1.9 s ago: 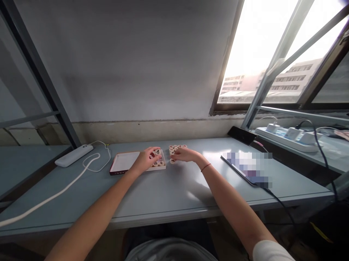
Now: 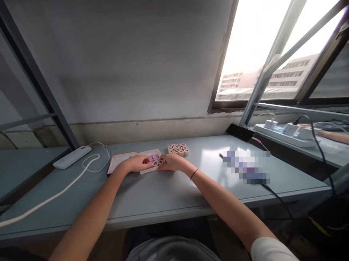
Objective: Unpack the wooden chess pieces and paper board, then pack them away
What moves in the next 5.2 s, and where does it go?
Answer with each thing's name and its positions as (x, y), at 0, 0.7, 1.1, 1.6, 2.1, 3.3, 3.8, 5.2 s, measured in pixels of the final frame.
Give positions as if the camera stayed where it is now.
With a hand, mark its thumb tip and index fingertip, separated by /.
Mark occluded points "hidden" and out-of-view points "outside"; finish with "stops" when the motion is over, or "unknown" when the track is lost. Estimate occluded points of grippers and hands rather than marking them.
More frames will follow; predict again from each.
round wooden chess pieces: (162, 162) (172, 151) (178, 157) hidden hidden hidden hidden hidden
round wooden chess pieces: hidden (154, 151) (156, 153) (172, 149) (180, 155) hidden hidden hidden
round wooden chess pieces: hidden hidden hidden hidden hidden (168, 155) (182, 155) (182, 157)
left hand: (153, 165)/(148, 168) (157, 151)/(155, 150) (159, 156)/(158, 151) (165, 164)/(164, 154) (160, 168)/(162, 162) (159, 159)/(157, 158) (160, 159)/(161, 153) (163, 168)/(161, 165)
right hand: (157, 171)/(163, 165) (171, 152)/(176, 156) (176, 158)/(186, 159) (175, 153)/(182, 155) (179, 158)/(186, 160) (165, 163)/(168, 162) (182, 155)/(189, 156) (182, 158)/(191, 158)

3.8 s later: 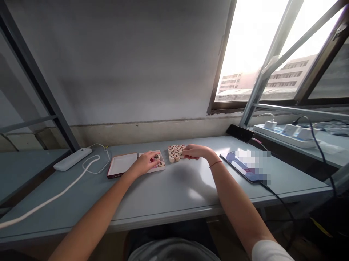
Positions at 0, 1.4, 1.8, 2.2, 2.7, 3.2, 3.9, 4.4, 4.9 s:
round wooden chess pieces: hidden hidden (162, 163) (162, 163) (166, 157) (188, 155) (188, 158) hidden hidden
round wooden chess pieces: hidden hidden hidden hidden hidden (161, 163) (174, 149) (188, 155) (188, 156)
left hand: (160, 160)/(161, 154) (163, 169)/(161, 166) (164, 167)/(162, 167) (164, 167)/(161, 167) (165, 168)/(163, 162) (163, 165)/(163, 164) (164, 163)/(164, 160) (162, 167)/(163, 168) (150, 155)/(151, 156)
right hand: (182, 156)/(188, 157) (182, 159)/(191, 159) (185, 161)/(190, 161) (163, 163)/(167, 163) (167, 157)/(170, 160) (190, 159)/(196, 159) (176, 151)/(182, 156) (189, 158)/(195, 159) (179, 153)/(184, 156)

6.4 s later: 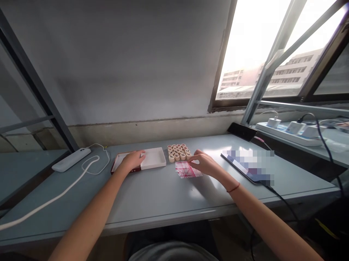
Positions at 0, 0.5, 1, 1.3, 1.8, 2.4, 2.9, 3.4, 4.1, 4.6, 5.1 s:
white box tray: (153, 158) (153, 158) (153, 158) (153, 158) (153, 158) (153, 158) (153, 158) (153, 158) (156, 170) stops
folded paper chess board: (187, 170) (188, 169) (188, 169) (188, 169) (188, 169) (188, 169) (187, 170) (184, 172) (156, 169) (155, 170) (156, 172)
left hand: (143, 155)/(144, 153) (153, 181)/(153, 185) (154, 180)/(152, 184) (154, 179)/(151, 184) (154, 179)/(151, 184) (155, 179)/(151, 184) (156, 179)/(152, 184) (150, 168)/(153, 167) (145, 155)/(148, 157) (144, 158)/(146, 161) (146, 158)/(148, 160)
right hand: (190, 162)/(188, 164) (159, 181)/(161, 183) (161, 178)/(164, 182) (161, 178)/(163, 181) (161, 178)/(163, 181) (164, 173)/(167, 178) (186, 166)/(187, 168) (185, 166)/(184, 168) (159, 163)/(157, 162) (156, 171)/(158, 169) (168, 148)/(168, 146)

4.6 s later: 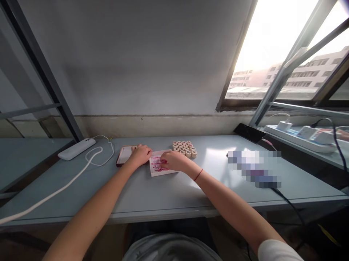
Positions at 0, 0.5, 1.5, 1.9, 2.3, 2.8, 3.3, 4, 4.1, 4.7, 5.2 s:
round wooden chess pieces: (175, 144) (174, 145) (165, 147) (157, 154) (154, 155) (152, 154) hidden hidden hidden hidden hidden
round wooden chess pieces: hidden hidden hidden hidden hidden hidden (178, 144) (161, 147) (161, 150) (159, 155) (158, 157)
left hand: (150, 152)/(152, 155) (152, 152)/(154, 155) (159, 153)/(160, 152) (154, 158)/(154, 154) (149, 154)/(153, 154) (158, 154)/(155, 153) (154, 158)/(155, 156) (164, 151)/(164, 145) (163, 152)/(163, 149) (157, 153)/(158, 153) (155, 154)/(157, 158)
right hand: (162, 165)/(164, 164) (174, 144)/(173, 142) (161, 147)/(163, 146) (160, 156)/(156, 153) (157, 160)/(155, 153) (172, 141)/(170, 139) (178, 145)/(178, 142) (160, 149)/(161, 148) (162, 148)/(163, 147) (165, 158)/(159, 153) (163, 160)/(161, 158)

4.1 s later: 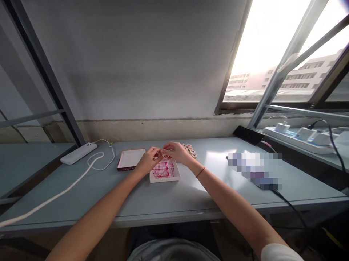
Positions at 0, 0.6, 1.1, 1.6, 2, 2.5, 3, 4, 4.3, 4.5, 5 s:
round wooden chess pieces: (161, 154) (160, 159) (159, 160) (159, 161) hidden hidden hidden hidden hidden hidden hidden
round wooden chess pieces: hidden hidden hidden (184, 147) (183, 148) (172, 147) (171, 150) (167, 158) (164, 161) stops
round wooden chess pieces: hidden hidden hidden hidden hidden hidden hidden hidden hidden (189, 147) (181, 139)
left hand: (163, 156)/(163, 153) (157, 157)/(158, 157) (155, 157)/(158, 161) (163, 163)/(162, 160) (161, 164)/(162, 161) (167, 159)/(165, 147) (168, 161)/(169, 160) (164, 163)/(167, 159) (166, 164)/(167, 159) (166, 164)/(166, 160) (168, 165)/(168, 156)
right hand: (162, 151)/(163, 151) (165, 161)/(159, 157) (163, 163)/(161, 161) (184, 142)/(184, 141) (183, 148)/(183, 147) (169, 147)/(170, 144) (170, 151)/(171, 149) (169, 159)/(170, 157) (189, 141)/(191, 141) (186, 146)/(190, 146) (180, 142)/(181, 140)

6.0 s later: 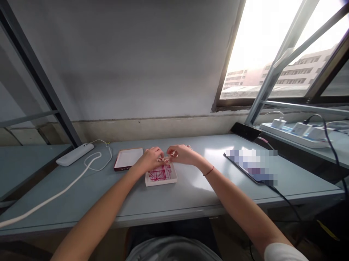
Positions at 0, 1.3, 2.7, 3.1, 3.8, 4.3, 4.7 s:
round wooden chess pieces: (172, 154) (168, 160) stops
round wooden chess pieces: hidden (172, 149) (152, 165) (151, 165) stops
round wooden chess pieces: hidden hidden hidden hidden hidden (176, 149) (164, 146)
left hand: (166, 162)/(162, 160) (155, 165)/(155, 164) (149, 161)/(152, 162) (148, 159)/(151, 160) (147, 159)/(151, 160) (149, 160)/(152, 161) (154, 156)/(156, 149)
right hand: (170, 160)/(169, 157) (173, 152)/(171, 149) (159, 171)/(155, 168) (159, 172)/(154, 169) (172, 145)/(170, 143) (177, 150)/(175, 146) (165, 146)/(163, 143)

